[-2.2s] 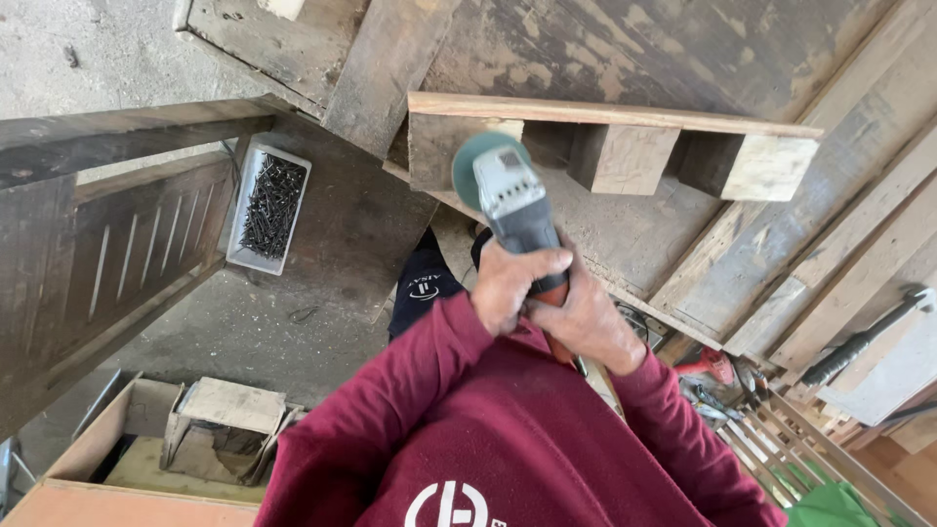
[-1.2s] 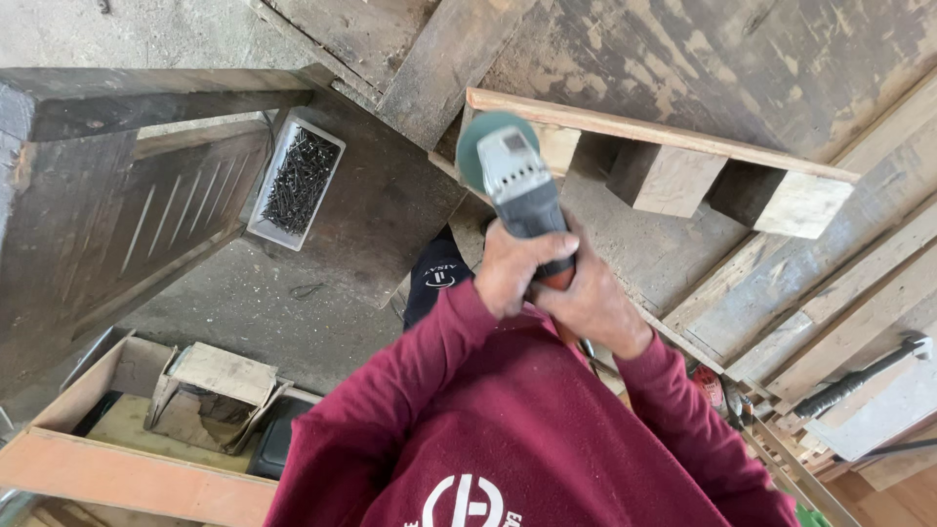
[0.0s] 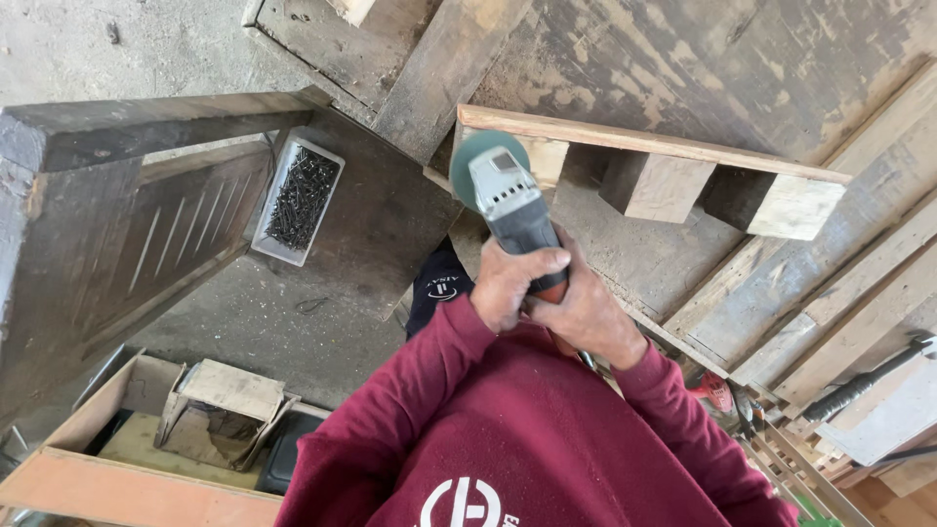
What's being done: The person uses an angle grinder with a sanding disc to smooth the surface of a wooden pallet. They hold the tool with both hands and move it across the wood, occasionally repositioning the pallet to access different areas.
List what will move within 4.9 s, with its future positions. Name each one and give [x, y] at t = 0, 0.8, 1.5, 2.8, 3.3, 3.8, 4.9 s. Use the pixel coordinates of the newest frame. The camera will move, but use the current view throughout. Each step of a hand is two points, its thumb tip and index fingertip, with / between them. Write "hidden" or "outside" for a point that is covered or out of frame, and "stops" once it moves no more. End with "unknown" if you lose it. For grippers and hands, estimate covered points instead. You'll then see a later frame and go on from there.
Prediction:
angle grinder with green sanding disc: [520, 224] [552, 202] [622, 212] [584, 207] [657, 226] [611, 227] [521, 233]
left hand: [562, 255]/[557, 234] [588, 236]/[585, 213] [657, 254]/[651, 228] [620, 245]/[618, 223] [686, 268]/[676, 242] [642, 271]/[634, 250] [561, 278]/[556, 260]
right hand: [526, 302]/[552, 222] [557, 281]/[589, 197] [611, 288]/[652, 215] [579, 287]/[620, 206] [635, 300]/[681, 238] [594, 306]/[632, 234] [529, 320]/[553, 246]

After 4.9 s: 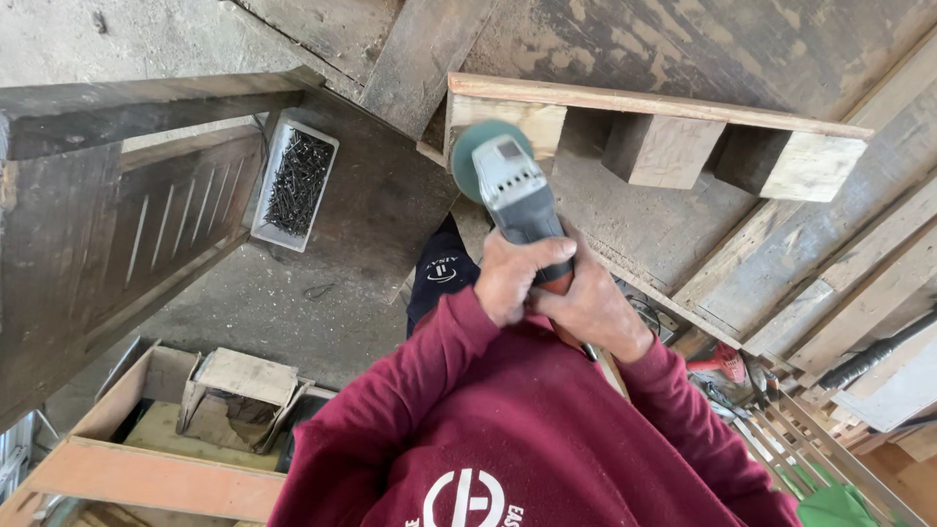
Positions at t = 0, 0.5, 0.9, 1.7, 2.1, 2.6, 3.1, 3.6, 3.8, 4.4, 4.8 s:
angle grinder with green sanding disc: [523, 211] [502, 232] [496, 235] [502, 236] [510, 227] [524, 252] [543, 238] [562, 264] [571, 243] [578, 247] [523, 250]
left hand: [566, 256]/[560, 237] [544, 256]/[540, 235] [536, 251]/[530, 225] [541, 254]/[535, 230] [552, 265]/[545, 242] [562, 278]/[556, 255] [580, 287]/[574, 263] [600, 289]/[592, 260] [605, 291]/[596, 266] [612, 286]/[605, 265] [560, 284]/[556, 258]
right hand: [534, 301]/[557, 222] [515, 308]/[536, 225] [511, 306]/[530, 217] [516, 309]/[536, 219] [525, 309]/[549, 229] [528, 324]/[557, 248] [543, 327]/[578, 252] [561, 329]/[592, 257] [569, 325]/[601, 254] [577, 323]/[604, 254] [527, 327]/[561, 244]

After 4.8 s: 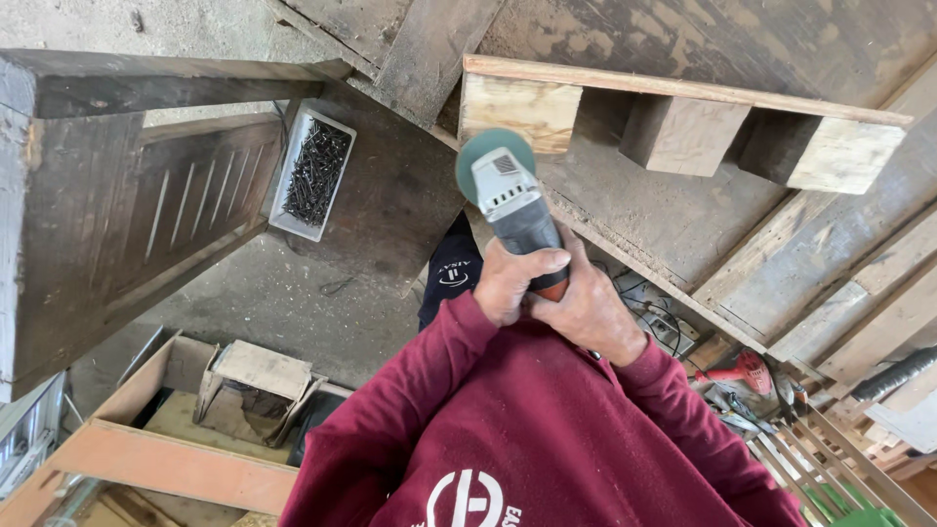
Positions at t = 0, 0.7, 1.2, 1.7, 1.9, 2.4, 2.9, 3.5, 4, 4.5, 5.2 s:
angle grinder with green sanding disc: [523, 222] [560, 234] [595, 237] [528, 220] [504, 205] [496, 202] [513, 155] [528, 153] [562, 165] [566, 199] [500, 222]
left hand: [560, 256]/[557, 231] [596, 271]/[591, 242] [631, 275]/[624, 245] [565, 258]/[563, 229] [542, 241]/[540, 223] [536, 224]/[533, 202] [555, 204]/[553, 189] [568, 204]/[565, 188] [600, 216]/[594, 197] [605, 236]/[601, 215] [538, 254]/[537, 233]
right hand: [526, 302]/[562, 217] [556, 305]/[598, 233] [587, 306]/[631, 237] [525, 298]/[568, 212] [514, 291]/[545, 205] [509, 279]/[534, 191] [520, 254]/[546, 179] [531, 250]/[565, 173] [561, 258]/[597, 191] [560, 282]/[597, 207] [513, 300]/[543, 213]

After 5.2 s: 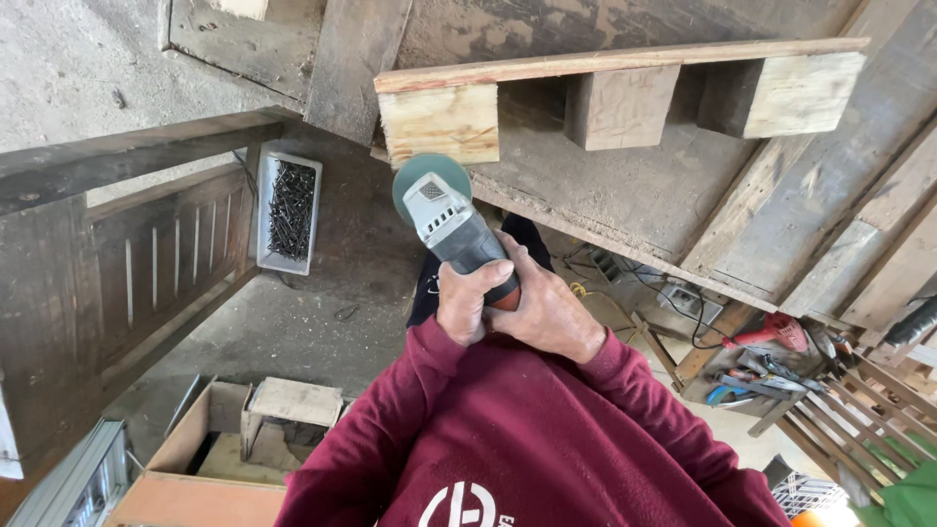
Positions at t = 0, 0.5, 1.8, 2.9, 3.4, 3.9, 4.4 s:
angle grinder with green sanding disc: [464, 242] [548, 229] [628, 268] outside outside outside outside
left hand: [504, 266]/[503, 245] [586, 262]/[579, 235] [664, 317]/[654, 288] [834, 347]/[861, 297] [859, 329]/[916, 309] [823, 297]/[838, 256] [688, 155]/[705, 59]
right hand: [489, 315]/[504, 225] [552, 302]/[587, 224] [609, 349]/[651, 276] [925, 290]/[896, 266] outside/[917, 243] outside/[921, 213] [927, 182]/[909, 174]

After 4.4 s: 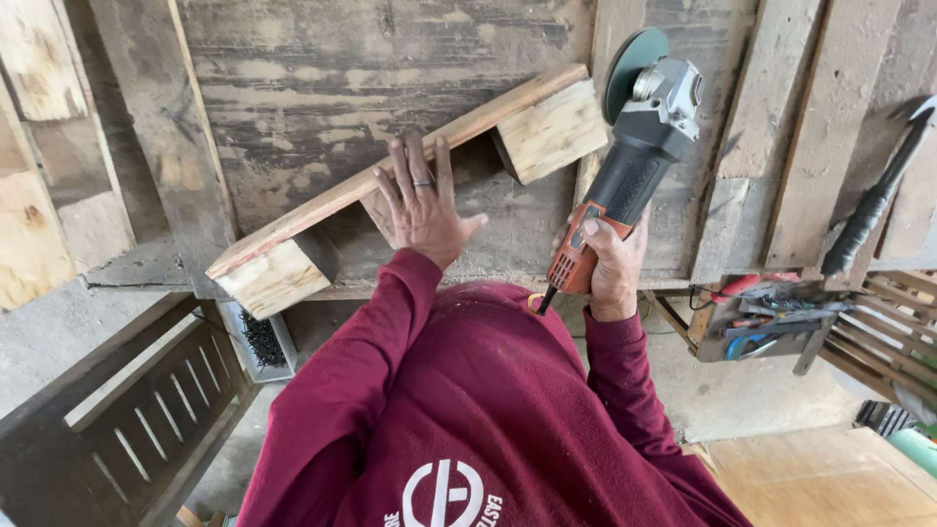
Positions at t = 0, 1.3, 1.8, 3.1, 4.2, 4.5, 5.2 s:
angle grinder with green sanding disc: [640, 161] [568, 128] [548, 119] [506, 138] [579, 125] [607, 147] [612, 245]
wooden pallet plank with three blocks: [398, 187] [400, 137] [385, 123] [325, 148] [431, 76] [406, 132] [399, 178]
left hand: [479, 214]/[436, 147] [385, 108]/[356, 75] [419, 138]/[355, 89] [266, 155]/[266, 150] [413, 34]/outside [406, 112]/[412, 81] [423, 152]/[411, 145]
right hand: [589, 222]/[611, 193] [529, 211]/[559, 166] [510, 189]/[538, 153] [487, 213]/[506, 157] [548, 192]/[571, 148] [568, 217]/[596, 171] [566, 308]/[598, 263]

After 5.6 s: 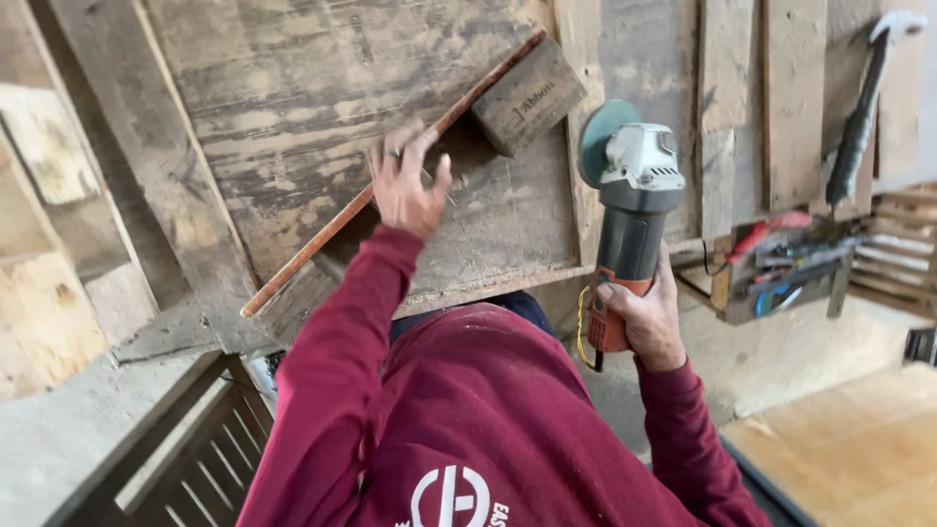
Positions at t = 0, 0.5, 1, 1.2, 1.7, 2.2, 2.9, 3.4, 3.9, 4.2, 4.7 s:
angle grinder with green sanding disc: [632, 220] [650, 187] [673, 188] [615, 194] [579, 181] [578, 170] [562, 169] [544, 159] [538, 110] [558, 87] [536, 86]
left hand: [452, 156]/[437, 129] [597, 325]/[633, 293] [644, 343]/[638, 301] [611, 246]/[573, 221] [615, 198]/[606, 184] [613, 180]/[599, 172] [597, 180]/[589, 172] [578, 166]/[574, 160] [567, 109]/[571, 110] [585, 76]/[595, 85] [566, 79]/[575, 83]
right hand: [602, 286]/[623, 238] [618, 246]/[625, 218] [646, 251]/[659, 202] [606, 262]/[617, 204] [590, 250]/[599, 177] [593, 243]/[612, 166] [583, 242]/[602, 163] [571, 230]/[581, 146] [570, 186]/[574, 112] [584, 156]/[596, 87] [565, 150]/[572, 80]

